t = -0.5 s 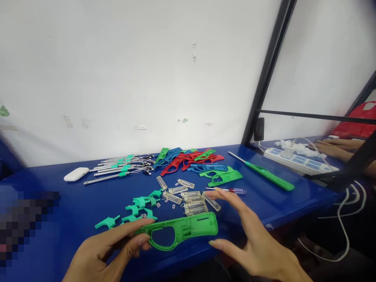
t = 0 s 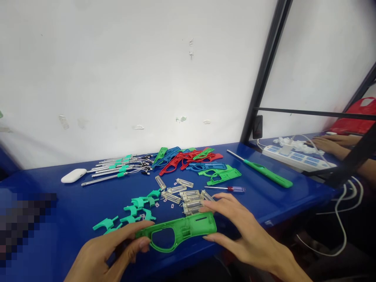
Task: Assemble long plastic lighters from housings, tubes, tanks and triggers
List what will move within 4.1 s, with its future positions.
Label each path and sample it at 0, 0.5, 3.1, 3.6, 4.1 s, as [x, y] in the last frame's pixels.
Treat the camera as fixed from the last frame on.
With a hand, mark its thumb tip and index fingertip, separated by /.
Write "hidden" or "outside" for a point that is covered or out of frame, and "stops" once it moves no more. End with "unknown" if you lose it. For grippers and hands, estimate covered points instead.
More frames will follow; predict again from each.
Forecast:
green lighter housing half: [224, 175] [224, 175] [242, 173] hidden hidden
left hand: [146, 236]/[150, 226] [150, 245]/[157, 234] unknown
right hand: [210, 235]/[204, 203] [227, 191]/[216, 187] [233, 170]/[229, 168] [213, 178]/[209, 171] [212, 180]/[207, 174]

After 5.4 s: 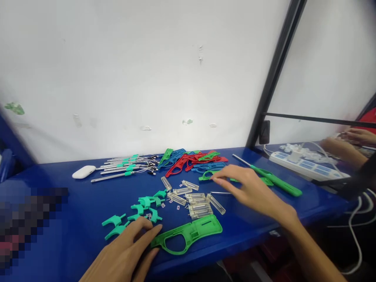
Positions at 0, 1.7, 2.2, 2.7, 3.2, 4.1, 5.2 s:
green lighter housing half: [187, 233] [189, 237] [191, 241] stops
metal tube with teal collar and wires: [125, 174] [140, 247] [144, 245] [147, 245] [144, 245] stops
left hand: [150, 246]/[160, 228] [110, 263]/[135, 253] [110, 262]/[142, 243] [124, 256]/[147, 239] [146, 248]/[151, 237] [146, 243]/[158, 238] [147, 245]/[160, 237]
right hand: [216, 179]/[211, 180] [207, 252]/[204, 244] [208, 254]/[206, 250] [208, 253]/[206, 251] stops

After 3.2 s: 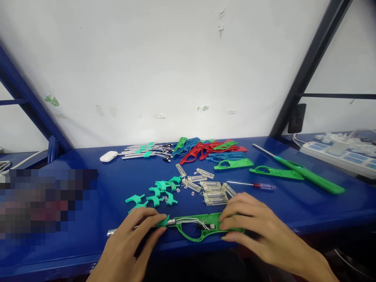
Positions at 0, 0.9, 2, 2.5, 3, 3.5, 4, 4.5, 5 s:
teal plastic trigger: [171, 199] [171, 199] [171, 199] [171, 199] [171, 199] [171, 199] [180, 205] [195, 227] [200, 226]
left hand: [163, 226]/[168, 217] [163, 222]/[174, 218] [164, 224]/[176, 218] [164, 224]/[170, 216] [164, 228]/[169, 220] [166, 199]/[174, 191] [178, 209]/[179, 200] [169, 232]/[196, 223] [174, 224]/[198, 219]
right hand: [223, 238]/[220, 235] [223, 239]/[220, 234] [224, 236]/[219, 235] [223, 235]/[219, 233] [209, 231]/[205, 227] [209, 230]/[206, 228] [210, 223]/[207, 224] [210, 222]/[209, 224] [209, 226]/[211, 225]

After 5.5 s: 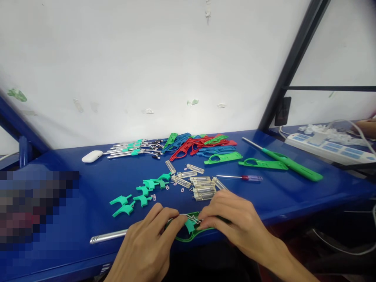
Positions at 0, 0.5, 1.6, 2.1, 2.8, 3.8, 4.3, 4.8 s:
metal tube with teal collar and wires: [140, 230] [141, 228] [144, 221] stops
left hand: [163, 225]/[188, 217] [163, 223]/[187, 218] [168, 213]/[187, 216] [168, 213]/[186, 215] [170, 215]/[186, 216] [171, 221]/[186, 219] [160, 218]/[186, 215] [167, 223]/[190, 216]
right hand: [200, 220]/[201, 224] [200, 226]/[200, 229] [200, 226]/[198, 224] [203, 210]/[197, 212] [201, 212]/[197, 212] [207, 230]/[202, 227] [206, 224]/[206, 228] [205, 228]/[205, 228]

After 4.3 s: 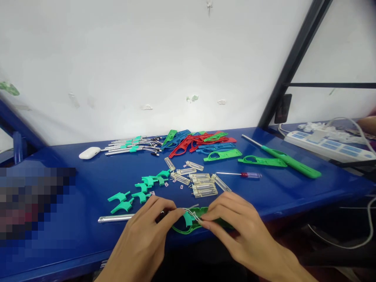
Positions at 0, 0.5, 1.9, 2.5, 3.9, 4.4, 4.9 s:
left hand: [158, 215]/[185, 212] [166, 220]/[189, 213] [180, 225]/[190, 220] [181, 229]/[189, 215] [159, 218]/[184, 207] [161, 219]/[186, 207] [160, 225]/[186, 211]
right hand: [204, 221]/[205, 224] [204, 225]/[203, 225] [205, 224]/[202, 225] [209, 222]/[201, 219] [200, 208]/[198, 210] stops

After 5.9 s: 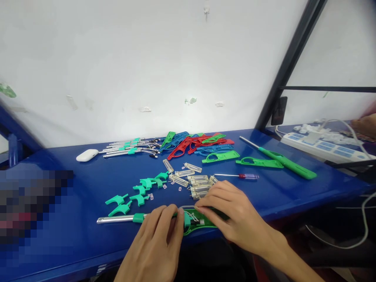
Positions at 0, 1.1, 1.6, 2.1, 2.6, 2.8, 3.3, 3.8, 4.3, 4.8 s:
green lighter housing half: [201, 219] [201, 215] [198, 212] stops
clear plastic fuel tank: hidden hidden [204, 194] [201, 187] [202, 185] [201, 184] [202, 185] [202, 184] [202, 183] [210, 184]
small metal clip: hidden hidden hidden hidden hidden [181, 184] [170, 186] [171, 187] [190, 180] [199, 178]
left hand: [162, 235]/[185, 214] [183, 225]/[188, 211] [170, 195]/[178, 199] [174, 185]/[175, 192] [176, 186]/[178, 190] [176, 185]/[178, 193] [165, 186]/[169, 190] [165, 188]/[168, 192] [185, 177]/[189, 179] [191, 178]/[196, 181]
right hand: [198, 209]/[197, 209] [201, 199]/[197, 200] [202, 199]/[201, 194] [205, 190]/[204, 189] [204, 184]/[202, 182] [204, 185]/[202, 182] [205, 186]/[202, 182] [206, 186]/[202, 183] [205, 185]/[200, 181] [209, 189]/[203, 182]

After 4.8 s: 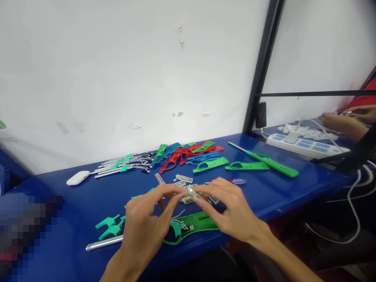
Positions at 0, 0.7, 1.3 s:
left hand: [178, 191]/[183, 194] [178, 190]/[181, 193] [175, 194]/[171, 218]

